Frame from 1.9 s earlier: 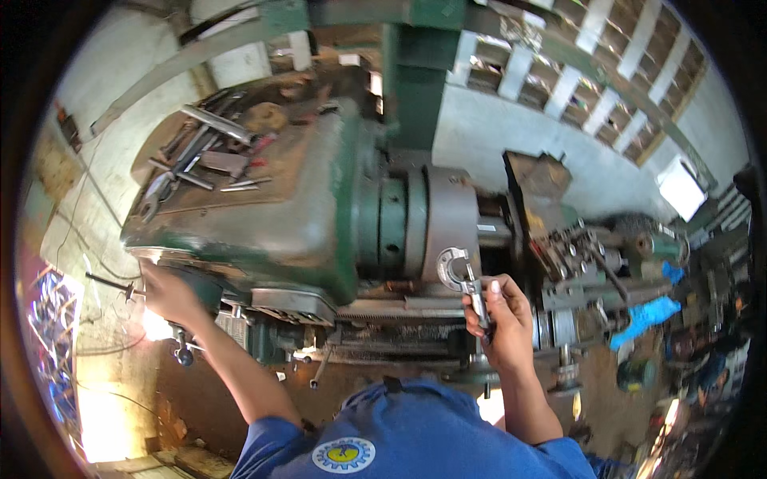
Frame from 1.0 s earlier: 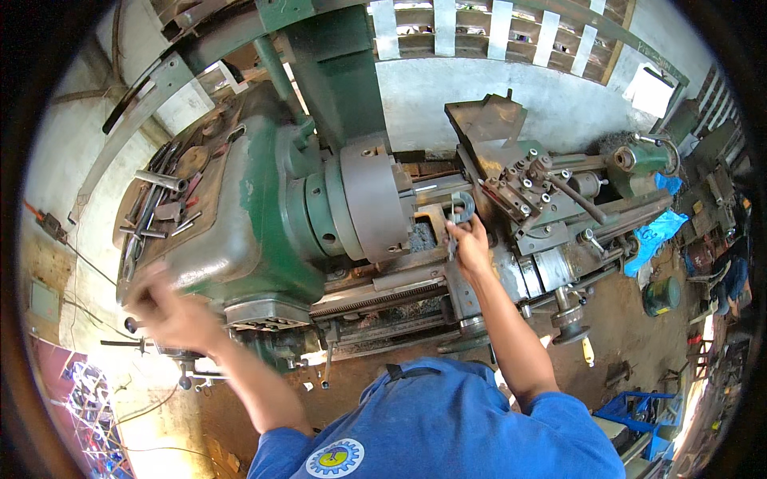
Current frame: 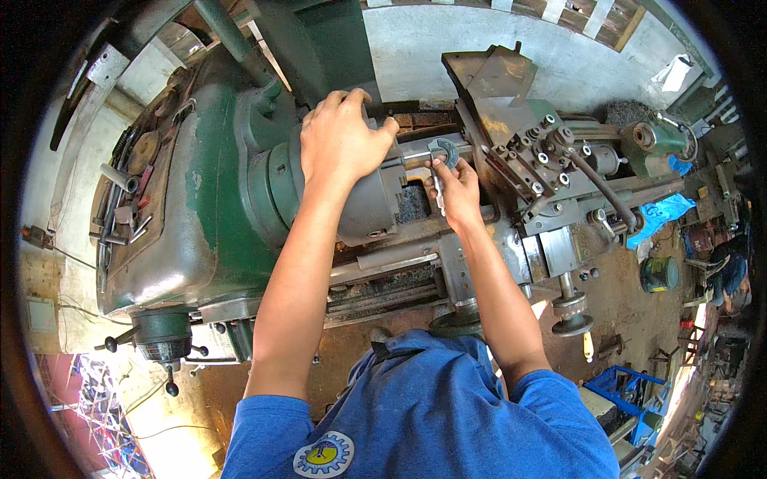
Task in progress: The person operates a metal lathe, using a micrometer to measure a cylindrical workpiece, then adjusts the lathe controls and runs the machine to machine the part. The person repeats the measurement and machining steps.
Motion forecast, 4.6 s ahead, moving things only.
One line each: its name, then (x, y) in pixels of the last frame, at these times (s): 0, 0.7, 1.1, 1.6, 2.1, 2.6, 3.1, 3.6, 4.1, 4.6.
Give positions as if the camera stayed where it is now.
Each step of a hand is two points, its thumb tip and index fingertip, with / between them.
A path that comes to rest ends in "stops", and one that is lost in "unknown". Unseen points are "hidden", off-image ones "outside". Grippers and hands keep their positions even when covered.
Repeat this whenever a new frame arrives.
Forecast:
micrometer: (439, 162) (439, 164) (440, 161) (439, 161) (468, 190) (439, 274) (443, 274) (444, 267) (449, 221) (442, 160)
round gray lathe chuck: (363, 192) (366, 194) (363, 199) (359, 207) (314, 275) (314, 275) (314, 275) (314, 275) (314, 275) (353, 193)
left hand: (385, 122)/(363, 99) (388, 123)/(366, 108) (388, 122)/(368, 107) (392, 119)/(367, 107) (396, 106)/(396, 102) (403, 273)/(430, 233) (383, 251)/(422, 230) (378, 256)/(421, 226) (404, 136)/(390, 111) (363, 107)/(352, 98)
right hand: (436, 161)/(436, 160) (433, 159)/(432, 160) (435, 157)/(432, 159) (436, 154)/(433, 161) (482, 192)/(457, 174) (452, 294)/(447, 251) (455, 343)/(471, 237) (473, 332)/(476, 249) (455, 216)/(440, 212) (438, 158)/(438, 156)

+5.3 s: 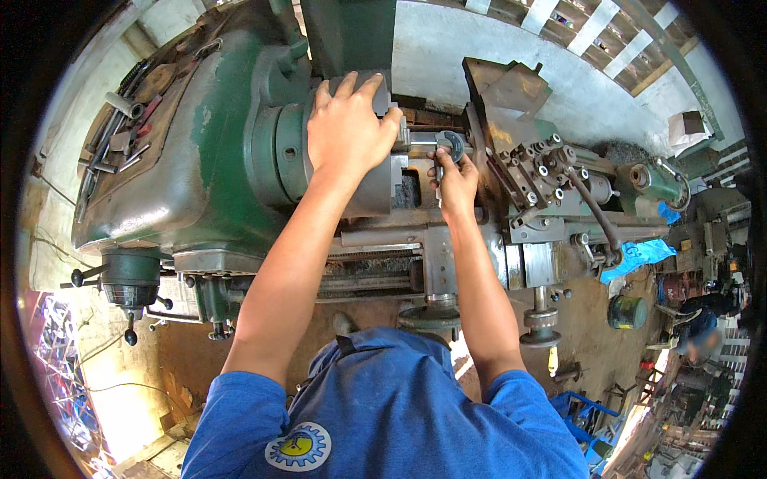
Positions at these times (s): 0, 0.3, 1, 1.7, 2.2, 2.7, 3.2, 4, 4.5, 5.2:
micrometer: (443, 156) (443, 157) (445, 154) (191, 149) (169, 134) (156, 125) (147, 118) stops
round gray lathe chuck: (364, 162) (363, 158) (356, 154) (270, 235) (326, 190) (358, 167) (379, 153) (368, 146) stops
speed selector lever with black knob: (78, 278) (78, 278) (78, 278) (78, 278) (98, 255) (97, 257) (95, 258) (107, 271) (120, 283) (120, 283)
left hand: (390, 109)/(374, 77) (390, 110)/(375, 77) (390, 110)/(377, 74) (216, 247)/(214, 221) (103, 230)/(112, 229) (102, 236)/(112, 231) (103, 237)/(111, 234) (118, 240)/(124, 239) (246, 328)/(232, 317) (286, 317)/(281, 319)
right hand: (441, 150)/(438, 150) (441, 151)/(438, 152) (442, 152)/(440, 154) (238, 145)/(235, 114) (196, 72)/(202, 64) (167, 98)/(188, 66) (346, 76)/(374, 71) (338, 298)/(340, 280) (372, 361)/(371, 355) (411, 385)/(412, 381)

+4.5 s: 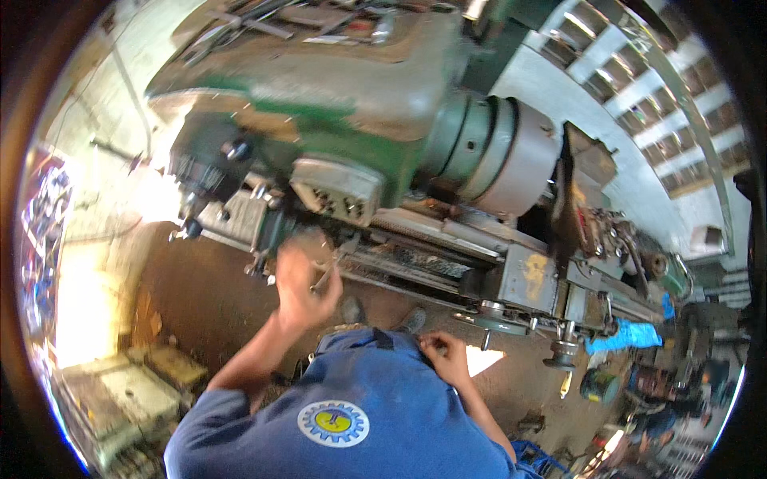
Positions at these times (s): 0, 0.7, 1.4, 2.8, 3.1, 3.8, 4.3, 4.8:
long metal spindle lever: (321, 278) (311, 267) (322, 261) (384, 284) stops
large green carriage handwheel: (489, 323) (489, 323) (489, 323) (471, 320) (465, 322) (471, 323) (446, 324) (485, 328)
left hand: (325, 274)/(315, 257) (317, 281)/(309, 282) (330, 293)/(319, 280) (446, 352)/(444, 358) (485, 350)/(481, 353) (461, 357)/(455, 362) (459, 333)/(449, 337) (480, 335)/(471, 323)
right hand: (423, 346)/(422, 341) (426, 383)/(427, 379) (497, 372)/(506, 368) (546, 380)/(555, 364) (548, 381)/(556, 365) (546, 381)/(556, 365) (547, 381)/(557, 363) (546, 378)/(551, 368)

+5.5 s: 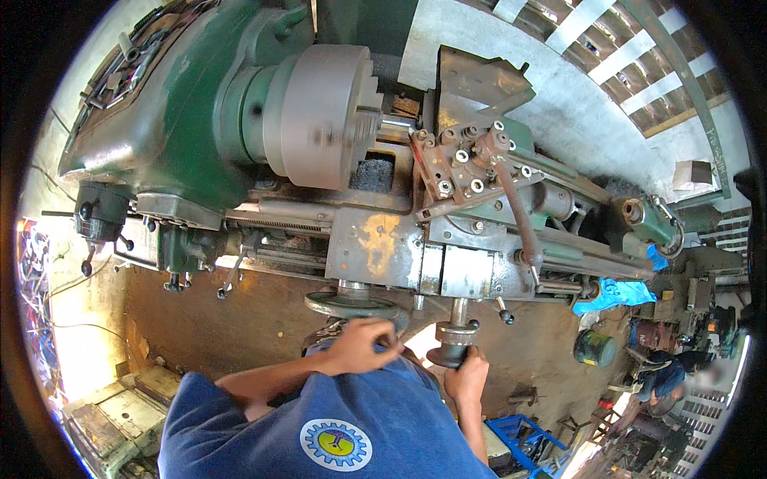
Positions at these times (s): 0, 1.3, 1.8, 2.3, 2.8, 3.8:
left hand: (400, 352)/(387, 346) (472, 344)/(467, 336) (465, 349)/(451, 328) (350, 304)/(330, 306) (341, 299)/(331, 305) (334, 289)/(325, 294)
right hand: (455, 364)/(465, 353) (461, 361)/(464, 350) (456, 360)/(465, 350) (453, 362)/(463, 355) (458, 369)/(463, 356) (466, 315)/(464, 316)

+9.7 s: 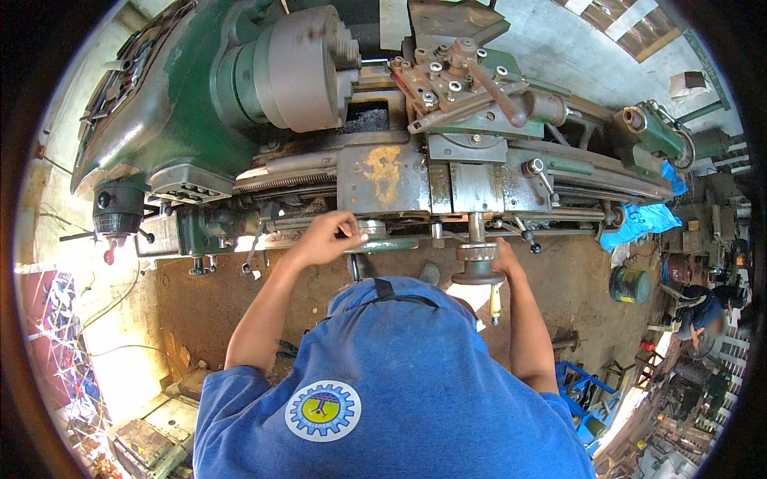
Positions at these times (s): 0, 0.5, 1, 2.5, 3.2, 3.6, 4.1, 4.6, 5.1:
small cross-slide handwheel: (478, 277) (478, 277) (478, 277) (478, 277) (478, 274) (477, 276) (475, 278) (461, 271) hidden
left hand: (368, 242)/(351, 234) (381, 250)/(359, 234) (388, 249)/(362, 231) (387, 249)/(359, 238) (385, 250)/(361, 230) (383, 251)/(360, 235) (382, 251)/(357, 237) (370, 237)/(353, 227) (389, 229)/(370, 218)
right hand: (487, 257)/(488, 238) (486, 260)/(487, 241) (486, 260)/(487, 239) (484, 258)/(485, 239) (457, 254)/(492, 228) (458, 253)/(491, 230) (456, 253)/(489, 230) (446, 250)/(476, 227) (437, 246)/(465, 222)

